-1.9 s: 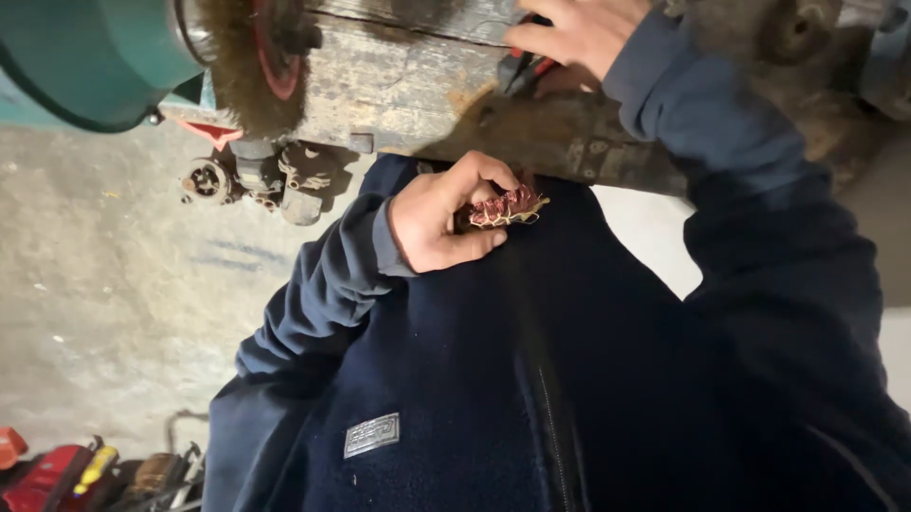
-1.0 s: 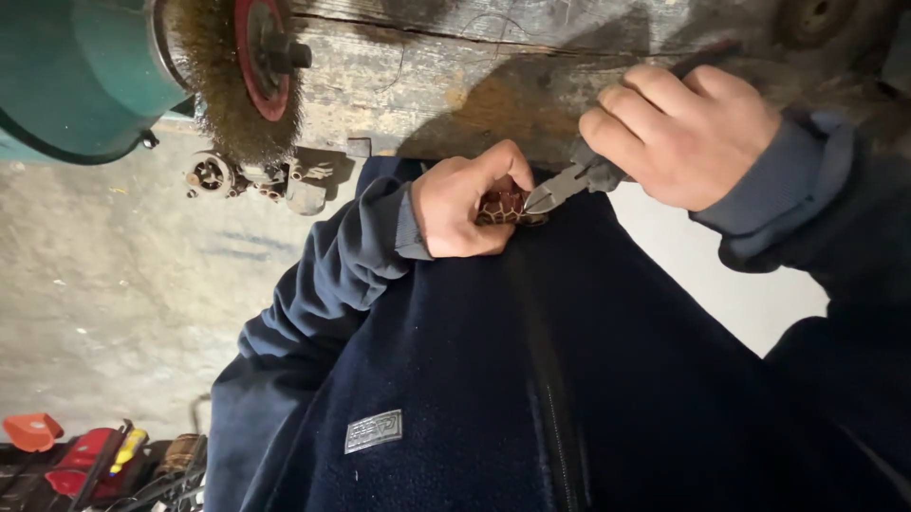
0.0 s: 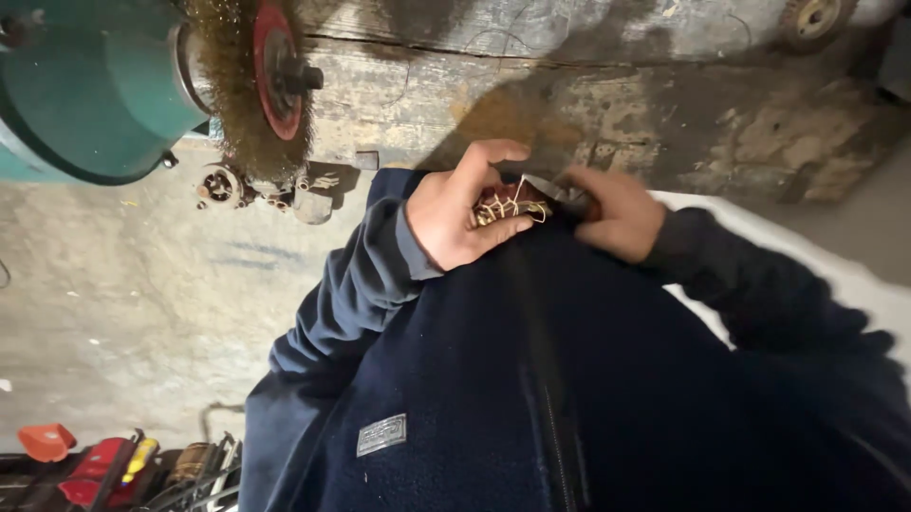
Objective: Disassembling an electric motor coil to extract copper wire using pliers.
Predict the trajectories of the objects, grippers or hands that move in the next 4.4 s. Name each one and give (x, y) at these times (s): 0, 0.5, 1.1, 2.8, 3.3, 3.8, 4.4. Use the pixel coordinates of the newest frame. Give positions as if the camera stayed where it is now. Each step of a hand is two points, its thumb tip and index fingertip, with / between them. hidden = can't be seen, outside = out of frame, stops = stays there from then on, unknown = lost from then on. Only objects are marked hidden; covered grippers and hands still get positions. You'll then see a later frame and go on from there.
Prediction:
copper motor coil: (510, 203) (511, 208) (500, 212) (503, 203) (489, 178) (449, 120) (473, 141)
red and black cutting pliers: (572, 198) (611, 73) (599, 64) stops
piece of pale binding string: hidden hidden hidden (534, 117) hidden hidden (486, 158)
left hand: (526, 235)/(519, 162) (518, 237)/(512, 108) (508, 242)/(508, 106) (512, 234)/(494, 102) (503, 219)/(522, 148) (451, 135)/(428, 64) (485, 169)/(442, 63)
right hand: (584, 227)/(566, 182) (616, 94)/(625, 38) (520, 193)/(521, 182) outside/(592, 14) (457, 100)/(469, 85) (546, 70)/(544, 67) (498, 200)/(506, 197)

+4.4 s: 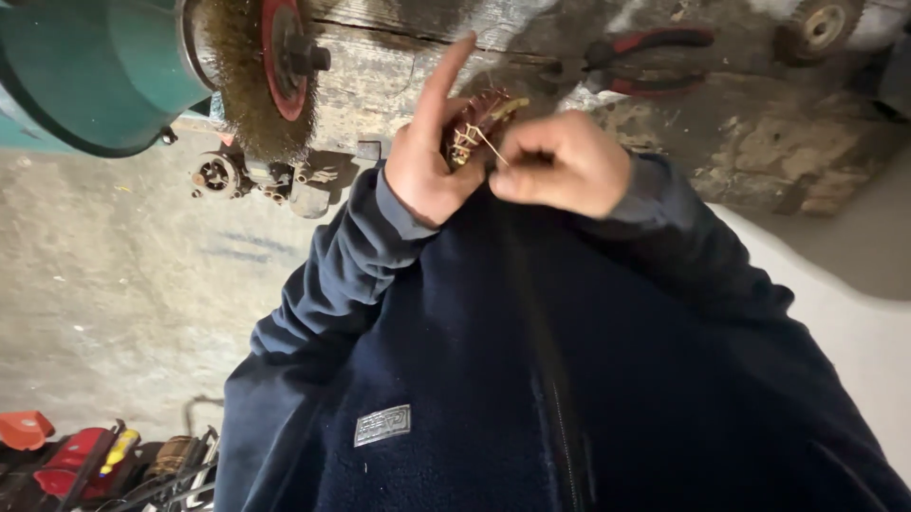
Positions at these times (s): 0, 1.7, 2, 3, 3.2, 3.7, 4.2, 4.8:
copper motor coil: (478, 128) (508, 187) (513, 167) (508, 168) (483, 134) (499, 142) (505, 149) (493, 157)
piece of pale binding string: (490, 146) (541, 119) (528, 143) (500, 119) (494, 114) (520, 131) (519, 158) (512, 158)
left hand: (488, 157)/(451, 45) (509, 207)/(507, 89) (506, 201)/(500, 83) (522, 208)/(507, 99) (520, 176)/(476, 72) (510, 195)/(500, 100) (505, 188)/(490, 101) (509, 190)/(497, 115)
right hand: (501, 189)/(508, 188) (613, 3)/(617, 4) (524, 187)/(531, 162) (532, 169)/(533, 159) (531, 152)/(535, 144) (526, 162)/(534, 147) (524, 169)/(524, 151) (527, 171)/(530, 159)

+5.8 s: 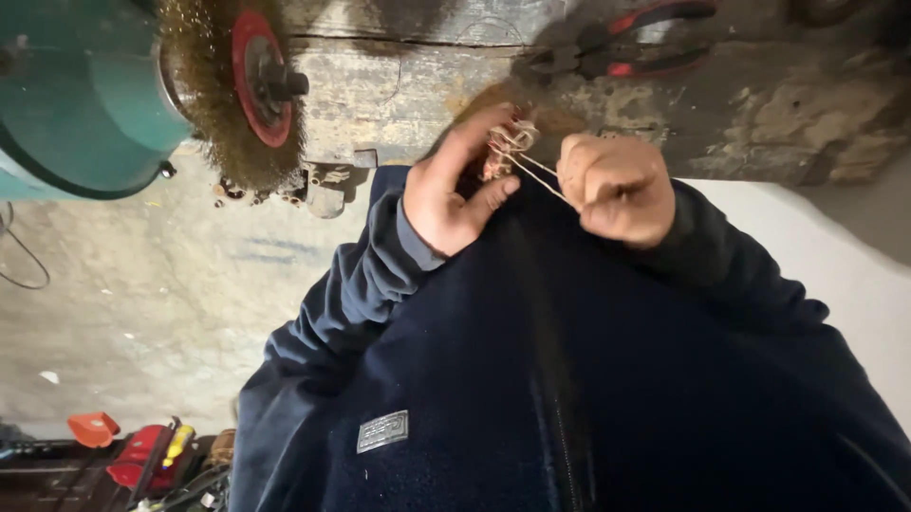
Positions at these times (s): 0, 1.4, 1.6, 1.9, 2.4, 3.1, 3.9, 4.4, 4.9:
copper motor coil: (501, 148) (460, 107) stops
red and black cutting pliers: (615, 48) (615, 48) (615, 48) (602, 72) (540, 99) (496, 63) (494, 37) (509, 39) (515, 35)
piece of pale binding string: (541, 175) (504, 97) (494, 55) (384, 76) (387, 46) (388, 49) (411, 73) (437, 70) (442, 68)
left hand: (518, 192)/(505, 115) (490, 119)/(487, 96) (456, 105)/(466, 106) (405, 106)/(430, 111) (406, 88)/(415, 98) (407, 94)/(423, 122) (421, 90)/(400, 74) (445, 81)/(437, 85) (446, 84)/(439, 80)
right hand: (573, 219)/(590, 215) (587, 59)/(573, 84) unknown

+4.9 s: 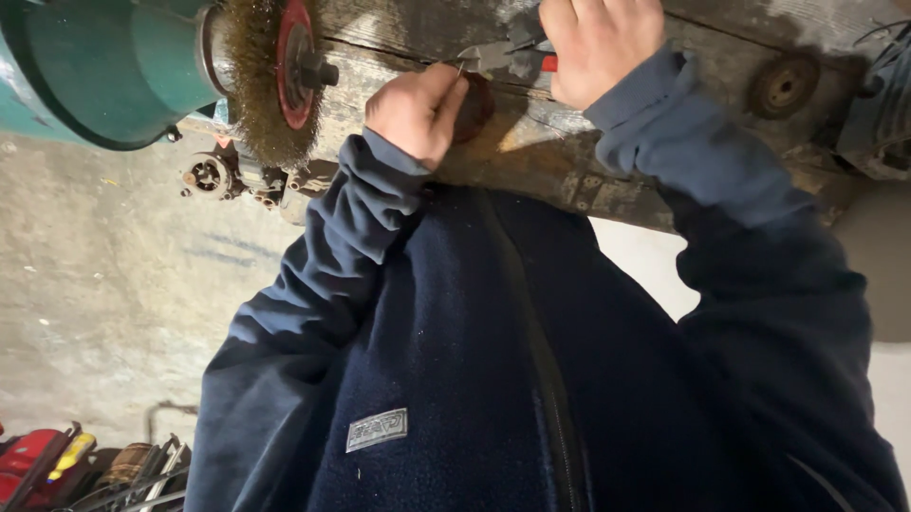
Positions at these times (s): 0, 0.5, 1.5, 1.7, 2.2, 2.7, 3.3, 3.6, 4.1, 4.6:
copper motor coil: (473, 104) (473, 104) (473, 104) (473, 104) (473, 104) (521, 64) (532, 90) (525, 104) (533, 95) (548, 177)
red and black cutting pliers: (532, 48) outside (849, 78) (842, 65) (706, 2) (737, 23) stops
left hand: (463, 84)/(456, 80) (427, 178)/(425, 170) (52, 63)/(49, 55) (204, 97)/(197, 85) (487, 197)/(493, 171) (518, 68)/(517, 51) (530, 107)/(513, 74) (544, 120)/(529, 89) (546, 122)/(529, 78) (553, 191)/(552, 158)
right hand: (586, 48)/(569, 26) (615, 11)/outside (823, 115)/(835, 91) (799, 98)/(821, 69) (695, 26)/outside (523, 79)/(541, 25) (562, 105)/(579, 42) (561, 120)/(577, 97) (561, 121)/(576, 109) (625, 155)/(618, 137)

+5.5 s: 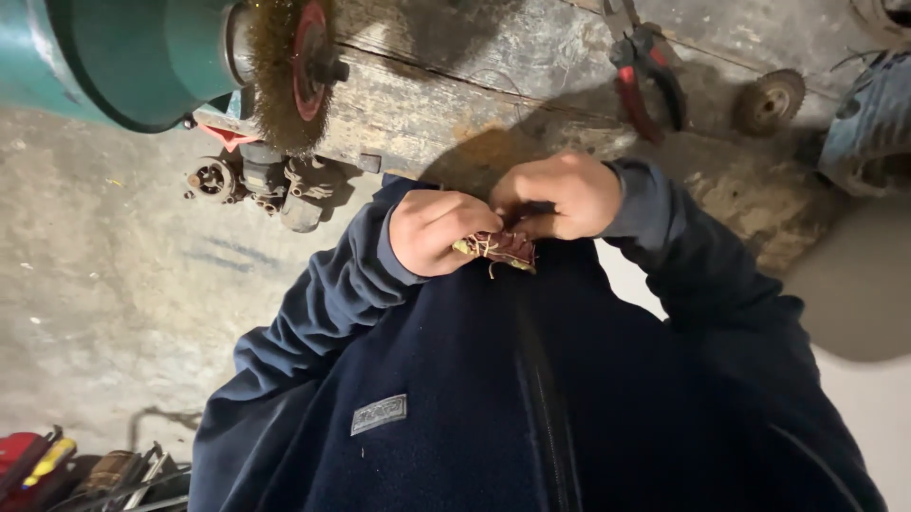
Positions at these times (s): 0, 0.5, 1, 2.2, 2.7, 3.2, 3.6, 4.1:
copper motor coil: (501, 247) (521, 237) (514, 226) (491, 221) (484, 219) (462, 203) stops
left hand: (489, 244)/(492, 223) (506, 244)/(512, 220) (492, 246)/(506, 210) (495, 243)/(481, 218) (491, 241)/(479, 209) (473, 224)/(468, 189) (472, 229)/(474, 184) (472, 237)/(477, 194)
right hand: (516, 234)/(506, 213) (521, 235)/(504, 219) (520, 219)/(511, 212) (496, 162)/(508, 172) (532, 203)/(553, 206) (576, 165)/(576, 156) (485, 225)/(489, 201) (496, 210)/(494, 201)

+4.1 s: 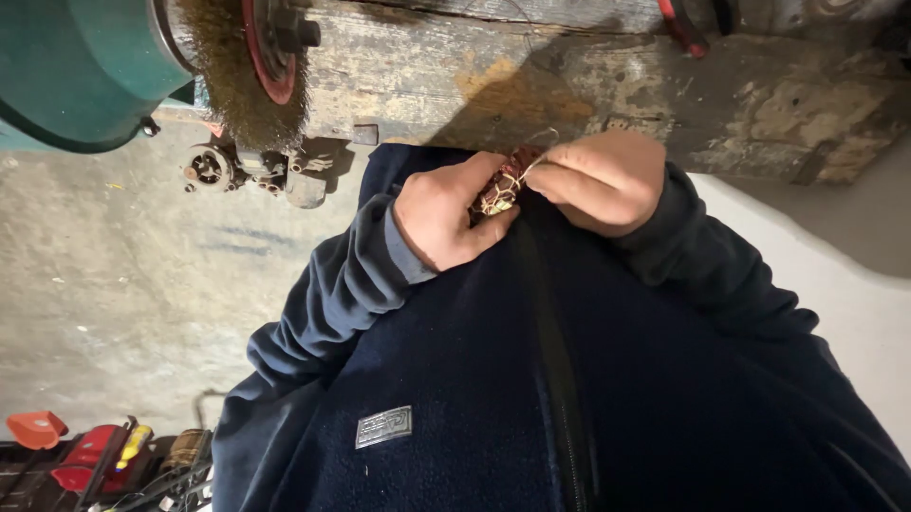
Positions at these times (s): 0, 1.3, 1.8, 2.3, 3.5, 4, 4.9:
copper motor coil: (501, 186) (489, 199) (486, 196) (489, 195) (483, 185) (501, 207) (504, 209)
red and black cutting pliers: (697, 21) (697, 21) (697, 21) (697, 21) (709, 34) (606, 172) (592, 206)
left hand: (511, 217)/(512, 168) (506, 225)/(507, 190) (502, 223)/(502, 186) (500, 225)/(504, 187) (482, 196)/(499, 183) (510, 225)/(518, 208) (512, 233)/(513, 214)
right hand: (535, 183)/(533, 175) (529, 193)/(522, 194) (518, 202)/(518, 194) (523, 201)/(524, 185) (692, 0)/outside (646, 150)/(629, 121) (612, 221)/(594, 187)

